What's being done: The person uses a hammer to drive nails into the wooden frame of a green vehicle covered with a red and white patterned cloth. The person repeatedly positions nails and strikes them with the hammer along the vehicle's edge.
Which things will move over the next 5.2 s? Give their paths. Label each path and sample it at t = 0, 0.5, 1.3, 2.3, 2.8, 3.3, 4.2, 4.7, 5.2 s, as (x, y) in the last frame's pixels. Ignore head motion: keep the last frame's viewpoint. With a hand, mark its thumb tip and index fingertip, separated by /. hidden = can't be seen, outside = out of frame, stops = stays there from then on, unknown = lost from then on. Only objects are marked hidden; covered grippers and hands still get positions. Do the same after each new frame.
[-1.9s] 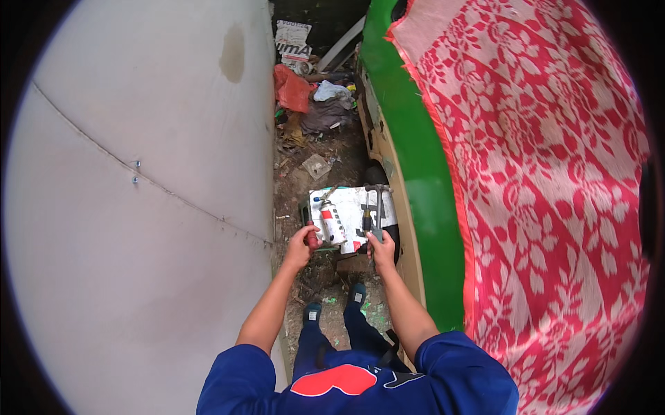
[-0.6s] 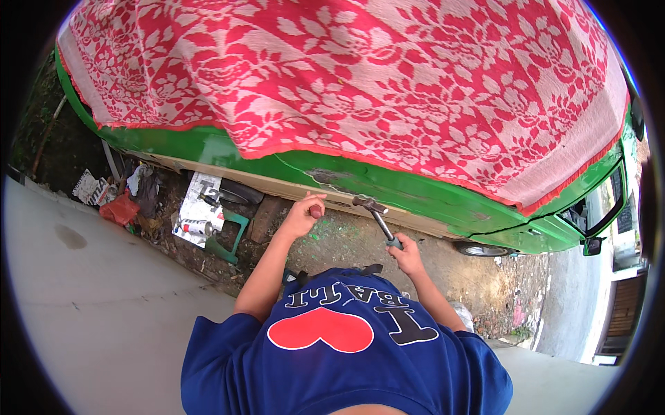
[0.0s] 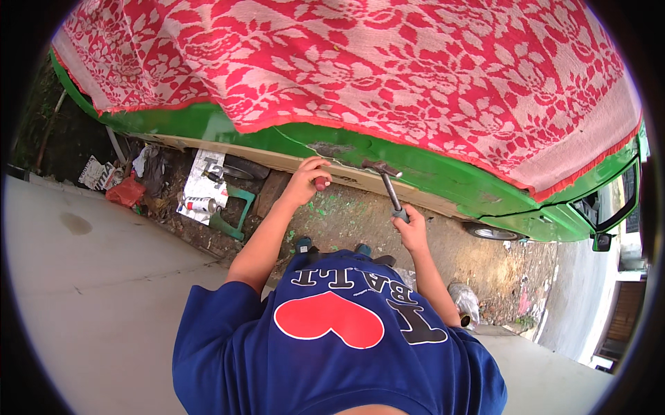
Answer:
hammer with grey grip: (391, 192) (374, 196) (361, 196) (350, 180) (336, 181) (328, 175) (335, 170) (329, 167) (364, 172)
red-handled chisel tool: (321, 182) (310, 178) (300, 153) (304, 153) (308, 153) (310, 147) (307, 140) (307, 140) (293, 140)
left hand: (326, 182)/(329, 177) (311, 181)/(314, 177) (307, 158)/(307, 150) (309, 156)/(307, 146) (313, 158)/(311, 148) (312, 154)/(312, 144) (311, 146)/(309, 138) (312, 146)/(309, 139) (304, 143)/(300, 139)
right hand: (391, 219)/(394, 216) (372, 225)/(376, 221) (362, 225)/(364, 223) (347, 209)/(353, 203) (336, 207)/(344, 201) (331, 200)/(340, 195) (334, 191)/(342, 190) (330, 190)/(340, 187) (361, 196)/(366, 195)

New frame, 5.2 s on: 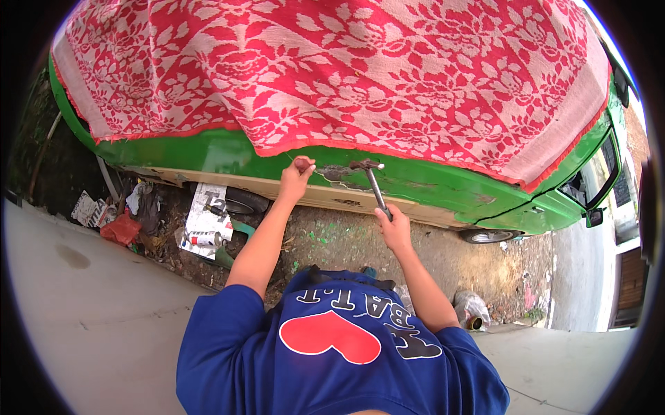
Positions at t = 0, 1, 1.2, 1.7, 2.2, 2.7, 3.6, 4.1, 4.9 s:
hammer with grey grip: (375, 188) (402, 187) (399, 188) (386, 182) (363, 164) (345, 159) (365, 152) (354, 156) (355, 152)
red-handled chisel tool: (302, 164) (307, 165) (302, 164) (314, 162) (318, 158) stops
left hand: (314, 166)/(309, 163) (317, 164)/(310, 163) (312, 164)/(307, 163) (323, 163)/(315, 161) stops
right hand: (375, 209)/(378, 210) (406, 206)/(406, 207) (405, 207)/(405, 207) (388, 202)/(389, 200) (372, 185)/(373, 172) (361, 179)/(355, 159) (377, 174)/(374, 157) (367, 174)/(362, 153) (367, 174)/(362, 154)

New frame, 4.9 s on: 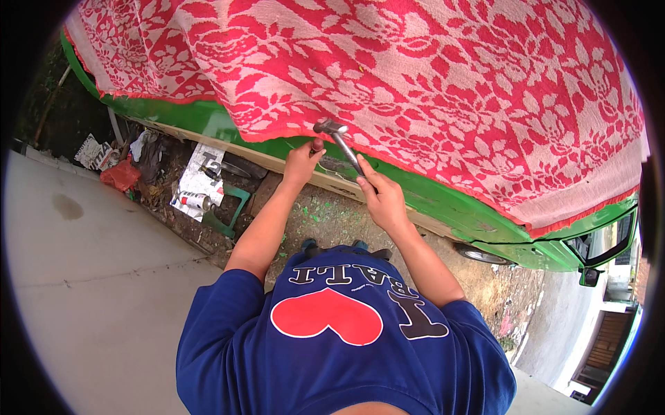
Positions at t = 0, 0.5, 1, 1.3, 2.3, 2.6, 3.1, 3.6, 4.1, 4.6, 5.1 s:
hammer with grey grip: (349, 154) (360, 157) (350, 158) (331, 155) (337, 155) (332, 155) (344, 161) (361, 164) stops
red-handled chisel tool: (316, 146) (301, 148) (310, 149) (309, 146) (312, 148) (313, 146) (309, 158) (298, 153) (305, 147) stops
left hand: (323, 151)/(316, 148) (313, 150)/(308, 150) (317, 154)/(312, 151) (318, 151)/(312, 150) (321, 150)/(316, 149) (322, 150)/(316, 148) (318, 162)/(312, 158) (309, 155)/(305, 152) (313, 151)/(308, 148) stops
right hand: (357, 181)/(356, 157) (366, 183)/(369, 161) (360, 186)/(360, 161) (348, 180)/(345, 156) (349, 182)/(348, 159) (347, 184)/(347, 162) (352, 188)/(354, 166) (366, 193)/(370, 172) stops

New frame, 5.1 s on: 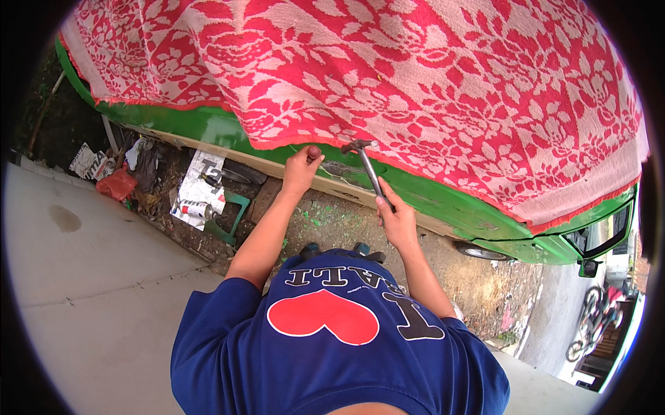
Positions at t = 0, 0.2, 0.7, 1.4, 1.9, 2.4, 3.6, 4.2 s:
hammer with grey grip: (370, 171) (363, 164) (361, 160) (371, 165) (370, 169) (370, 170) (368, 178) (357, 173)
red-handled chisel tool: (313, 154) (321, 150) (314, 159) (312, 162) (308, 173) (303, 177) (306, 164) (313, 159)
left hand: (322, 157)/(315, 154) (327, 155)/(321, 150) (320, 164)/(315, 160) (321, 167)/(316, 160) (316, 176)/(316, 167) (312, 179)/(312, 172) (315, 168)/(312, 161) (323, 163)/(318, 158)
right hand: (375, 200)/(378, 180) (372, 194)/(374, 172) (369, 191)/(371, 169) (379, 193)/(380, 172) (378, 198)/(379, 177) (376, 199)/(379, 179) (374, 209)/(377, 188) (363, 204)/(365, 181)

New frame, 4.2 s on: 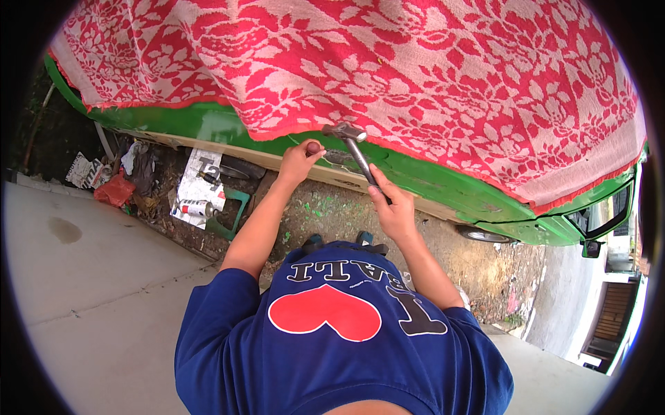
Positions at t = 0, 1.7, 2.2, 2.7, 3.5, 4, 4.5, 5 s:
hammer with grey grip: (361, 160) (371, 166) (373, 160) (372, 161) (362, 162) (371, 166) (334, 198) (329, 203)
red-handled chisel tool: (313, 148) (310, 150) (325, 145) (321, 143) (308, 148) (301, 184) (305, 173) (304, 175)
left hand: (324, 152)/(318, 147) (319, 154)/(315, 149) (326, 154)/(327, 149) (322, 152)/(326, 148) (311, 157)/(312, 153) (304, 184)/(307, 178) (305, 180)/(310, 168) (308, 177)/(311, 169)
right hand: (368, 191)/(369, 167) (378, 198)/(380, 177) (381, 192)/(382, 171) (379, 194)/(382, 173) (368, 193)/(371, 170) (375, 195)/(378, 174) (352, 220)/(347, 201) (350, 222)/(340, 206)

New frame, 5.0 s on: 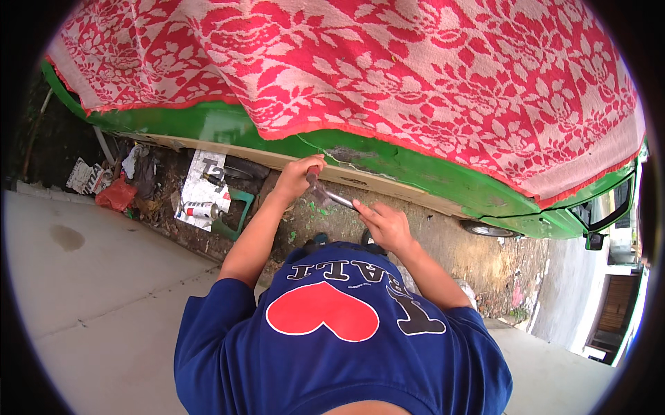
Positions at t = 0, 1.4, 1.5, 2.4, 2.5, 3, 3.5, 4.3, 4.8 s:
hammer with grey grip: (340, 200) (365, 167) (348, 167) (375, 171) (375, 171) (346, 173) (341, 165) (384, 164) (368, 153)
red-handled chisel tool: (313, 172) (312, 143) (313, 142) (302, 143) (301, 143) (311, 149) (312, 140) (306, 143) (313, 142)
left hand: (317, 175)/(320, 166) (319, 148)/(317, 146) (318, 146)/(316, 143) (314, 146)/(312, 145) (314, 147)/(311, 146) (315, 153)/(317, 150) (320, 145)/(322, 139) (318, 148)/(316, 145) (320, 147)/(321, 141)
right hand: (362, 219)/(352, 203) (372, 196)/(373, 172) (365, 194)/(363, 171) (382, 201)/(385, 179) (382, 201)/(385, 180) (360, 200)/(357, 176) (359, 191)/(355, 169) (390, 196)/(392, 175) (382, 182)/(381, 159)

